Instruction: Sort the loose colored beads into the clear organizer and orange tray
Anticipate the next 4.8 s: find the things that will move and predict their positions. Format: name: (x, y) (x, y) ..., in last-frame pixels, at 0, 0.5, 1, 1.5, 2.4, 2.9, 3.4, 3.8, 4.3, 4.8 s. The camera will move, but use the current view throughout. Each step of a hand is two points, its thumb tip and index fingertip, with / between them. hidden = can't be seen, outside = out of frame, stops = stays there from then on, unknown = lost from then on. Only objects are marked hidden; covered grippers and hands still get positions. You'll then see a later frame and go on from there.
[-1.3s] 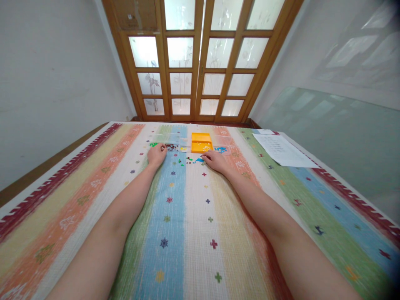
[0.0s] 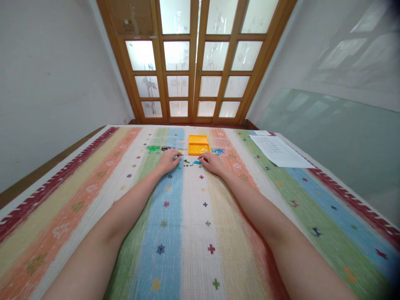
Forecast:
left hand: (180, 158)/(183, 156) (185, 163)/(189, 162) (183, 163)/(191, 161) (181, 162)/(190, 161) (183, 163)/(191, 161) (189, 167)/(192, 161) (189, 167)/(191, 160) (188, 167)/(190, 159) (185, 161)/(187, 154) (193, 170)/(197, 163)

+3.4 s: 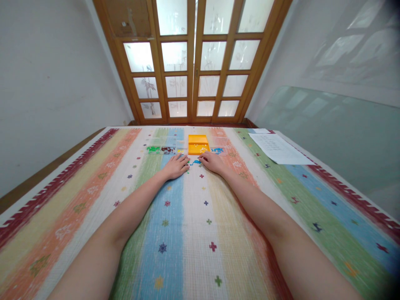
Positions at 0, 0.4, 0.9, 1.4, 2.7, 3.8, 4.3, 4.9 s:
dark red bead: hidden hidden hidden hidden (185, 159) (183, 156) (171, 151) hidden
left hand: (189, 167)/(190, 160) (188, 166)/(190, 159) (184, 161)/(187, 154) (193, 170)/(196, 163) (185, 159)/(188, 159) (183, 156)/(186, 155) (171, 150)/(175, 148) (173, 152)/(177, 151)

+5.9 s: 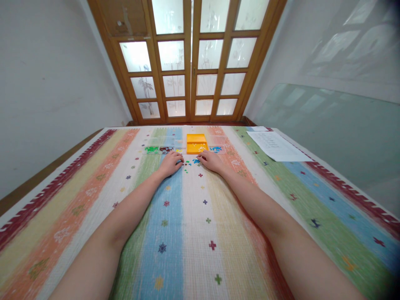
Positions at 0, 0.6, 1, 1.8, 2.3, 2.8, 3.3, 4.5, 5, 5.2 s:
dark red bead: (182, 162) (181, 159) (181, 158) (180, 157) (163, 148) hidden hidden hidden hidden hidden
green bead: hidden hidden hidden hidden (176, 164) (176, 164) (175, 162) (152, 147) hidden hidden
left hand: (182, 163)/(184, 164) (181, 160)/(183, 160) (181, 160)/(183, 158) (180, 158)/(181, 158) (165, 148)/(165, 145) (171, 160)/(175, 159) (174, 162)/(176, 163) (153, 148)/(153, 146) (158, 150)/(161, 148) (170, 157)/(172, 157)

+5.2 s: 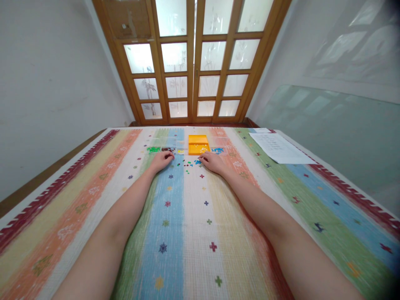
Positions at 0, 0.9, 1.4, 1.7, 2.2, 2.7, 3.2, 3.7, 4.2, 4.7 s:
green bead: (179, 165) (179, 163) (173, 154) (156, 146) (149, 147) (151, 147) hidden hidden hidden hidden
blue bead: hidden hidden hidden hidden hidden hidden (201, 164) (202, 163) (207, 147) (205, 148)
left hand: (171, 158)/(174, 158) (177, 164)/(179, 165) (173, 154)/(176, 154) (156, 146)/(158, 145) (148, 147)/(149, 146) (152, 147)/(152, 146) (173, 155)/(176, 154) (185, 163)/(186, 163) (182, 161)/(183, 163) (179, 164)/(182, 164)
right hand: (200, 159)/(199, 160) (200, 159)/(200, 160) (200, 159)/(200, 160) (200, 159)/(200, 160) (202, 157)/(203, 160) (205, 164)/(203, 165) (203, 164)/(202, 165) (204, 164)/(203, 165) (208, 148)/(208, 149) (207, 149)/(204, 148)

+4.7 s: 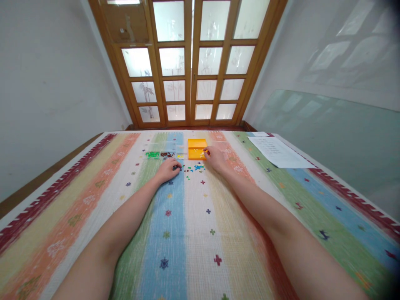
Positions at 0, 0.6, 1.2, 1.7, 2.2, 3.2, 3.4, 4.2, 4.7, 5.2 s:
dark red bead: (180, 168) (177, 163) (162, 151) hidden hidden hidden hidden hidden hidden hidden
blue bead: hidden hidden hidden hidden (201, 169) (206, 152) hidden hidden hidden hidden
blue bead: hidden hidden hidden hidden hidden hidden hidden hidden (191, 170) (213, 152)
left hand: (179, 169)/(182, 169) (177, 163)/(178, 163) (162, 151)/(162, 150) (176, 163)/(180, 162) (181, 168)/(184, 167) (184, 172)/(186, 172) stops
right hand: (206, 153)/(204, 152) (203, 163)/(202, 166) (202, 165)/(200, 166) (204, 167)/(201, 168) (203, 170)/(199, 169) (208, 154)/(205, 153) (203, 159)/(201, 160) (194, 167)/(194, 168) (192, 171)/(191, 172) (215, 152)/(213, 153)

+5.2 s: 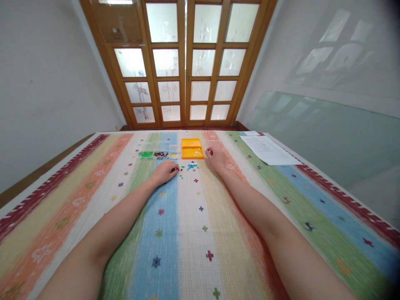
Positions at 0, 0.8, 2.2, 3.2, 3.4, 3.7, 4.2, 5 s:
dark red bead: (178, 170) (178, 170) (166, 161) (166, 160) (164, 157) (158, 153) hidden hidden
left hand: (177, 171)/(179, 172) (177, 171)/(179, 171) (167, 162)/(167, 163) (166, 161)/(167, 162) (164, 159)/(165, 160) (158, 153)/(158, 154) (169, 159)/(170, 159) (176, 166)/(177, 166)
right hand: (208, 152)/(207, 152) (200, 158)/(197, 155) (197, 161)/(195, 163) (197, 163)/(195, 164) (197, 162)/(195, 164) (199, 161)/(198, 163) stops

